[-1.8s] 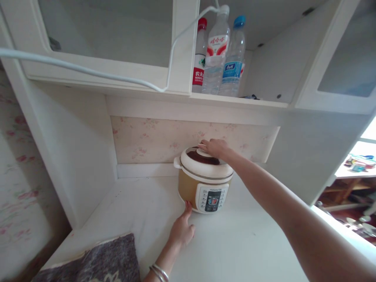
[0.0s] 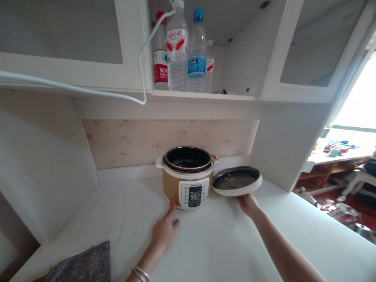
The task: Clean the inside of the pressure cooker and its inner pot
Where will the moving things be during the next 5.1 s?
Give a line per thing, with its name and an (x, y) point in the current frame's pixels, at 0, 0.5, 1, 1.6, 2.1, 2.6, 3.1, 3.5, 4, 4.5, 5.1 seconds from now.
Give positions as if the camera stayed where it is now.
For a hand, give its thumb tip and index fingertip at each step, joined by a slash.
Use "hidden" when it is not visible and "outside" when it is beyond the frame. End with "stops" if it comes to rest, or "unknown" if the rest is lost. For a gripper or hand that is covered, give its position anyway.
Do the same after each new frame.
cream and brown pressure cooker lid: (237, 181) (243, 185) stops
gold inner pot with black lining: (187, 159) (187, 159) (189, 160) (189, 159) (190, 156) (165, 137) (109, 166) (100, 192) (109, 205) (115, 208) (112, 212)
gray patterned cloth: (79, 266) (79, 266) (79, 266) (79, 266) (79, 266) (79, 266) (79, 266) outside (131, 280) (179, 244) (191, 235)
left hand: (176, 221)/(174, 201) (167, 189)/(168, 187) (176, 160)/(169, 163) (174, 158)/(171, 157) (173, 147)/(168, 148) (139, 132)/(131, 137) (69, 168)/(51, 179) (66, 196)/(53, 205) (77, 208)/(66, 217) (85, 219)/(77, 228) (82, 224)/(78, 231)
right hand: (240, 190)/(238, 186) (247, 201)/(244, 199) (246, 202)/(243, 198) (246, 201)/(243, 201) (246, 201)/(243, 202) (245, 203)/(242, 203) (171, 275)/(160, 276) outside outside (181, 268)/(166, 248) (201, 256)/(185, 231)

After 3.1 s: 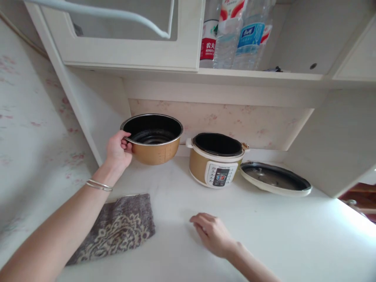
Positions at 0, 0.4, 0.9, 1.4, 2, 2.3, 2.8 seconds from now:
gold inner pot with black lining: (153, 138) (145, 158) (150, 169) (154, 172) stops
gray patterned cloth: (116, 227) (122, 222) (164, 222) (200, 212) (210, 208) (213, 220) (220, 213)
left hand: (130, 134)/(121, 140) (126, 155)/(119, 159) (132, 165)/(126, 170) (137, 174)/(132, 178) (136, 176)/(134, 180) (136, 177)/(134, 181) (135, 176)/(132, 185)
right hand: (199, 226)/(190, 224) (88, 272)/(94, 237) (161, 243)/(154, 223) (205, 225)/(193, 210) (223, 223)/(209, 202) (227, 240)/(210, 215) (212, 194)/(208, 197)

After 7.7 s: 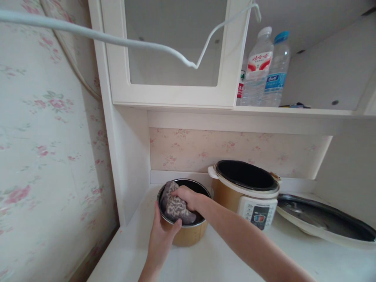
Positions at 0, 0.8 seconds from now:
gray patterned cloth: (177, 204) (184, 186)
right hand: (170, 194)/(168, 199) (181, 205)/(183, 202)

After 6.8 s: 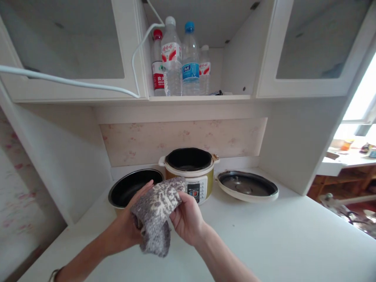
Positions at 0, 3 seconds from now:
gray patterned cloth: (157, 213) (184, 165)
left hand: (155, 232)/(149, 183) (194, 166)/(193, 166)
right hand: (171, 195)/(165, 191) (171, 266)/(168, 269)

